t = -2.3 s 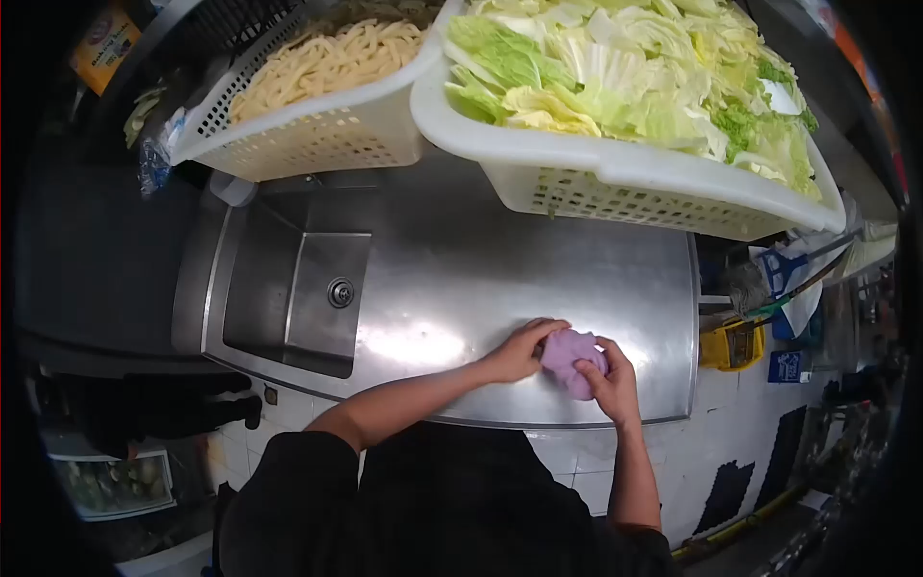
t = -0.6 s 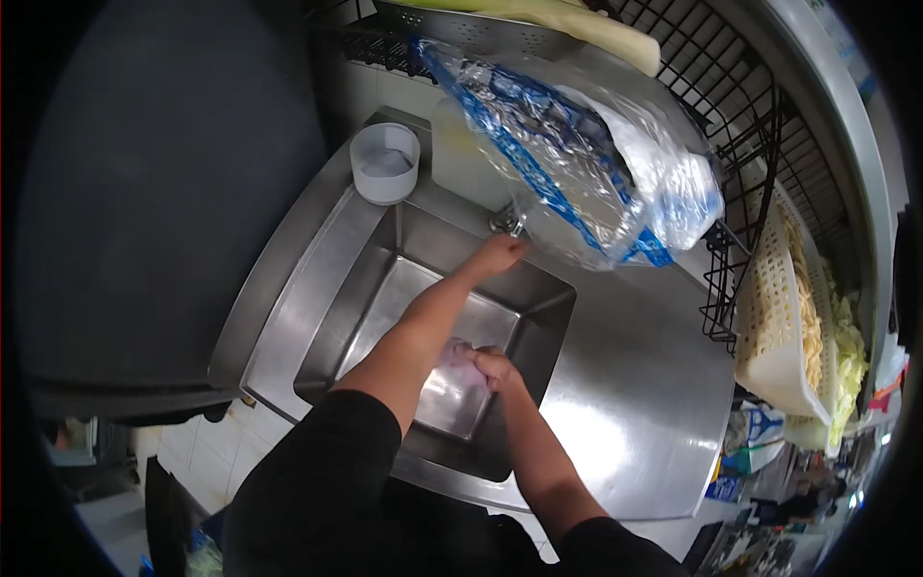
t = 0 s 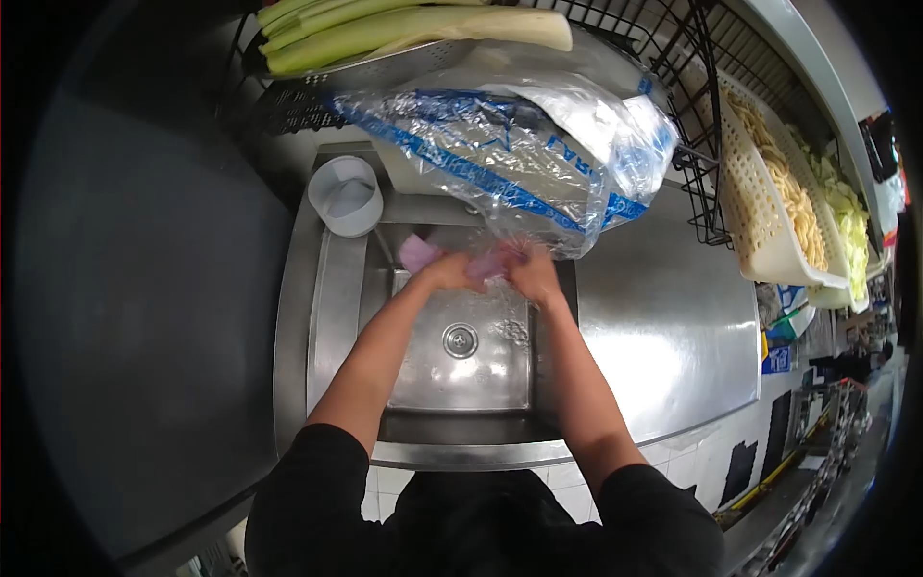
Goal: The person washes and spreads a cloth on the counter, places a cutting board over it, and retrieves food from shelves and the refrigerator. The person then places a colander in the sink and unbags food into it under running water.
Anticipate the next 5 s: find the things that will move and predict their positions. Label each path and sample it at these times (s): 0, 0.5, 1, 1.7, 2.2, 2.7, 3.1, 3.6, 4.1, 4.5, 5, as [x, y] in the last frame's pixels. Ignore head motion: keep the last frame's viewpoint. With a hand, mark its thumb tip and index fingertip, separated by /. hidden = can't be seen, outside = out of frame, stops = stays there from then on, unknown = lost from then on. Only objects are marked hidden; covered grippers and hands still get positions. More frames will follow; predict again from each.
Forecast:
small pink cloth: [459, 261] [469, 272] [472, 299] [457, 390] [461, 389] [454, 419] [327, 337] [328, 349] stops
left hand: [481, 282]/[475, 261] [476, 277]/[477, 262] [484, 307]/[483, 300] [462, 363]/[468, 355] [477, 401]/[469, 402] [471, 429]/[457, 425] [338, 356]/[314, 334] [431, 495]/[412, 487] [457, 554]/[451, 547] outside outside
right hand: [506, 258]/[504, 249] [461, 286]/[462, 272] [484, 258]/[478, 260] [453, 378]/[434, 378] [467, 384]/[470, 378] [459, 414]/[454, 401] [472, 422]/[460, 387] [472, 440]/[467, 433] [492, 495]/[488, 484] [417, 547]/[420, 535] [389, 568]/[394, 560]

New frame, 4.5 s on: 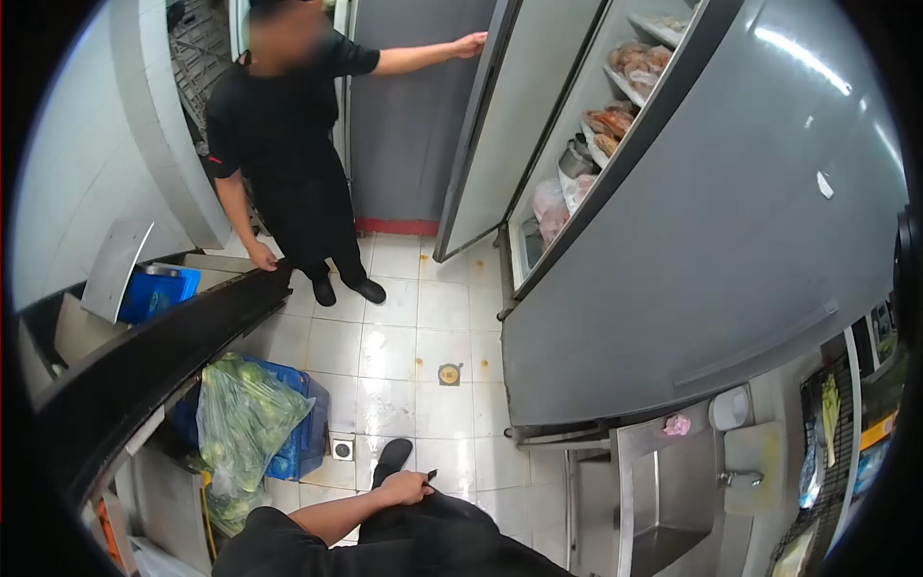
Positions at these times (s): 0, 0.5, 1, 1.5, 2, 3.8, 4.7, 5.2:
small pink cloth: [676, 426] [676, 426] [676, 426] [676, 426] [676, 426] outside [633, 486] outside
left hand: [434, 491]/[424, 482] [424, 491]/[408, 488] [483, 506]/[467, 502] [485, 455]/[475, 444] [503, 479]/[496, 472] outside [706, 553]/[703, 554] [668, 540]/[661, 540]
right hand: [497, 518]/[499, 516] [487, 502]/[480, 501] [492, 520]/[476, 518] [477, 476]/[476, 477] [461, 516]/[452, 518] outside [691, 530]/[696, 523] outside

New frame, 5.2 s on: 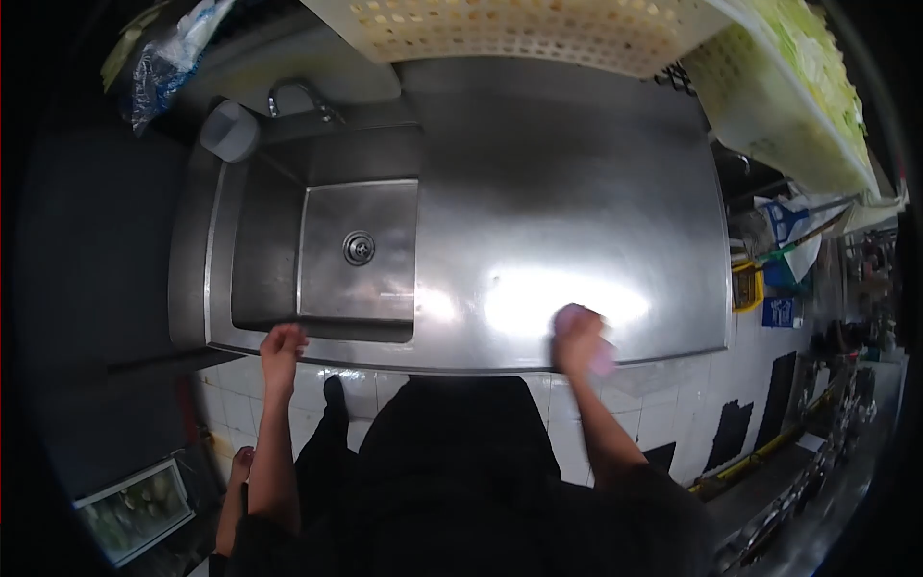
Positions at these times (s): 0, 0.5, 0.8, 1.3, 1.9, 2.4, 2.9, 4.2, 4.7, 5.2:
small pink cloth: [584, 338] [527, 296] [438, 285] [329, 234] [316, 183] [364, 200] [293, 188] [307, 277] [243, 253] [212, 266]
chrome faucet handle: [329, 115] [329, 115] [329, 115] [323, 116] hidden hidden hidden hidden [306, 113] [306, 113]
left hand: [295, 323]/[300, 326] [310, 287]/[314, 290] [352, 321]/[350, 314] [308, 236]/[313, 231] [307, 187]/[314, 185] [351, 198]/[353, 181] [279, 190]/[283, 176] [304, 280]/[306, 275] [255, 261]/[248, 267] [217, 271]/[210, 263]
right hand: [565, 324]/[572, 315] [545, 274]/[547, 267] [444, 281]/[443, 265] [303, 118]/[309, 113] [295, 183]/[312, 179] [373, 180]/[377, 171] [293, 202]/[287, 171] [307, 287]/[311, 286] [239, 247]/[242, 237] [330, 281]/[332, 264]

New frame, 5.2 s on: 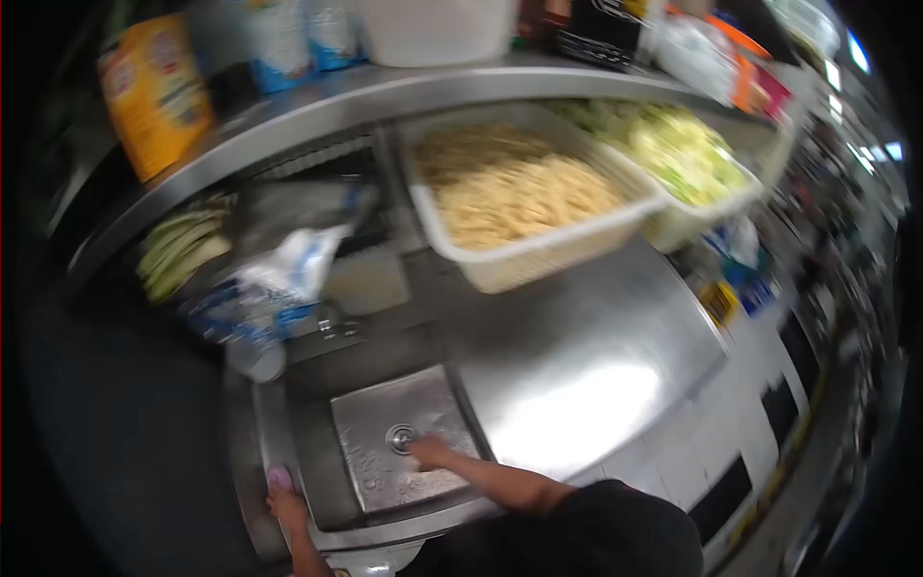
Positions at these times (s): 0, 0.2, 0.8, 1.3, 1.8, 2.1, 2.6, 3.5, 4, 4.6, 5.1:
lavender towel: hidden hidden [682, 146] [682, 146] [699, 136] [726, 155] [803, 193] [793, 328] [760, 489] [768, 535] [727, 484]
left hand: [286, 482]/[275, 476] [290, 496]/[270, 493] [470, 500]/[447, 497] [576, 406]/[550, 400] [717, 304]/[712, 296] [734, 219]/[738, 200] [725, 199]/[721, 184] [767, 348]/[761, 342] [726, 495]/[712, 494] [727, 558]/[724, 545] [662, 531]/[661, 507]
right hand: [415, 464]/[409, 451] [460, 470]/[456, 460] [701, 351]/[685, 345] [751, 231]/[750, 225] [704, 141]/[699, 137] [732, 146]/[729, 149] [816, 202]/[815, 202] [800, 303]/[802, 301] [757, 456]/[755, 452] [772, 476]/[759, 480] [733, 423]/[723, 426]

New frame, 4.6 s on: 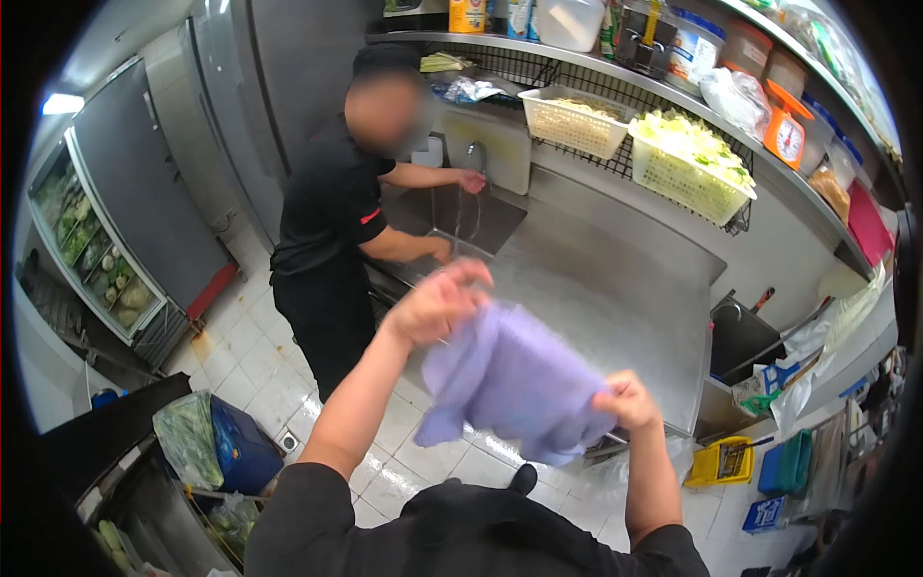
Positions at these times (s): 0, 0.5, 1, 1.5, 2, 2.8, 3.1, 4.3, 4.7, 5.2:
lavender towel: [512, 379] [544, 406] [634, 353] [654, 279] [582, 251] [624, 349] [639, 371] [657, 381] stops
white plastic cutting board: [487, 151] [487, 151] [487, 151] [487, 151] hidden hidden hidden [507, 143] [559, 177] [655, 275]
left hand: [471, 313]/[484, 293] [482, 386]/[506, 383] [582, 274]/[601, 284] [591, 213]/[590, 214] [572, 183]/[576, 178] [630, 339]/[631, 317] [638, 360]/[639, 341] [445, 217]/[445, 220] [522, 187]/[522, 175] [576, 245]/[571, 250]
right hand: [591, 403]/[578, 405] [620, 386]/[610, 383] [723, 352]/[721, 351] [728, 287]/[731, 279] [642, 289]/[650, 286] [654, 336]/[665, 324] [673, 351]/[684, 340] [538, 165]/[549, 160] [592, 235]/[599, 227] [659, 312]/[654, 330]

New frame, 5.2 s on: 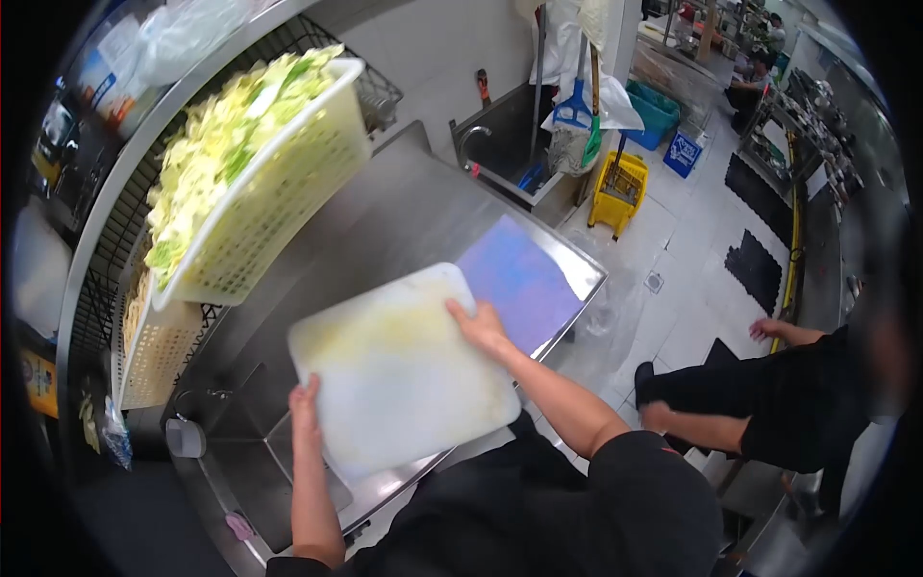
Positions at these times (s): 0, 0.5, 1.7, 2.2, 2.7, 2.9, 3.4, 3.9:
white plastic cutting board: [404, 368] [500, 295] [467, 323] [484, 331] [501, 338] stops
left hand: [315, 375]/[320, 375] [445, 356]/[431, 371] [456, 412]/[450, 409] outside outside outside outside unknown
right hand: [446, 297]/[463, 296] [530, 237]/[542, 228] [544, 280]/[550, 268] outside/[340, 574] outside outside outside unknown

